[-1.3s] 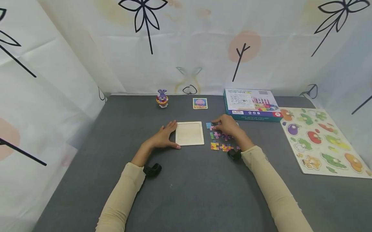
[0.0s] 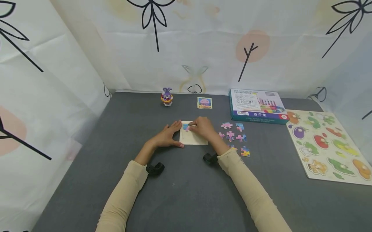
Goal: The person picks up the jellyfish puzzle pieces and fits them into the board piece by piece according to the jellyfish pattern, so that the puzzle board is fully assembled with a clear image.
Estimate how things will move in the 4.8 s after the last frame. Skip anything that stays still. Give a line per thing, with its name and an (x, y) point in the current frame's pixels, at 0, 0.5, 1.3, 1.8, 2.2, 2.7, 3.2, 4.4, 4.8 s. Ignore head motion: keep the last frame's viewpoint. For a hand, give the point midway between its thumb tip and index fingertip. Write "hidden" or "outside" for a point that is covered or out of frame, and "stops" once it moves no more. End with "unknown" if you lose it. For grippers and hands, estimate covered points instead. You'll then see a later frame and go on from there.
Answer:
pink jellyfish head edge puzzle piece: (227, 125) (227, 125) (227, 125) (226, 125) (226, 126) (209, 125) (194, 126) (192, 126) (195, 125)
right hand: (188, 126) (188, 125) (229, 125) (229, 126) (228, 126) (211, 125) (197, 125) (193, 126) (203, 125)

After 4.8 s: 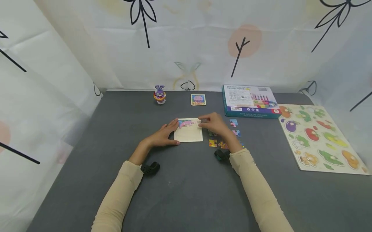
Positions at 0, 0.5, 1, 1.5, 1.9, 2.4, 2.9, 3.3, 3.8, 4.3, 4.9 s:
blue corner puzzle piece with pink tab: (234, 123) (234, 123) (234, 123) (234, 122) (233, 124) (232, 123) (216, 121) (200, 121) (197, 123) stops
right hand: (198, 122) (233, 123) (239, 123) (236, 123) (235, 124) (235, 124) (218, 121) (201, 121) (196, 122) (193, 124) (193, 124)

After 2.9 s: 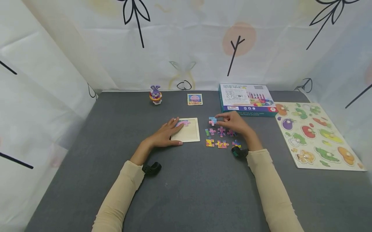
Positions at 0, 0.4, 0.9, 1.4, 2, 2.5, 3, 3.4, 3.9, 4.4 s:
blue corner puzzle piece with pink tab: (213, 121) (196, 121) (193, 123) stops
right hand: (215, 121) (198, 121) (193, 122) (189, 124) (189, 124) (193, 121) (209, 127) (212, 130) stops

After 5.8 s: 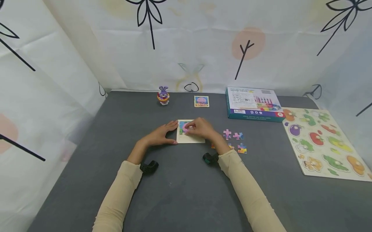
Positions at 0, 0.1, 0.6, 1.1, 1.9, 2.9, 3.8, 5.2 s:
pink cross-shaped puzzle piece: (227, 134) (227, 134) (227, 134) (227, 134) hidden (227, 134) (217, 129) (191, 130)
right hand: (184, 131) (183, 131) (181, 132) (181, 131) (209, 126) (228, 134) (218, 131) (192, 130)

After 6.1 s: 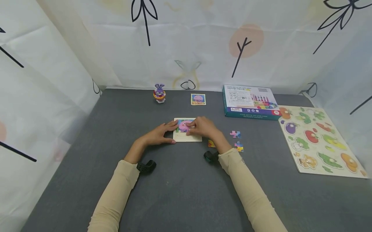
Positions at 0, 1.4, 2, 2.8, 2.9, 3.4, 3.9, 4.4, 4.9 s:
pink and blue edge puzzle piece: (235, 134) (236, 134) (235, 134) (230, 129) (228, 128) (207, 127) (195, 129) stops
right hand: (185, 129) (239, 135) (239, 135) (234, 131) (231, 130) (211, 128) (199, 129) (196, 129) (193, 130)

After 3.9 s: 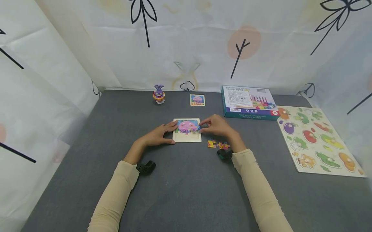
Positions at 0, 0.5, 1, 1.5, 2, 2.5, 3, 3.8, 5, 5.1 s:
yellow-orange corner puzzle piece: (212, 144) (212, 144) (212, 144) (212, 144) (211, 144) (211, 143) (208, 141) (198, 135) (179, 136) (179, 136)
right hand: (199, 129) (196, 129) (193, 130) (196, 130) (209, 142) (211, 142) (210, 141) (200, 135) (179, 136) (178, 135)

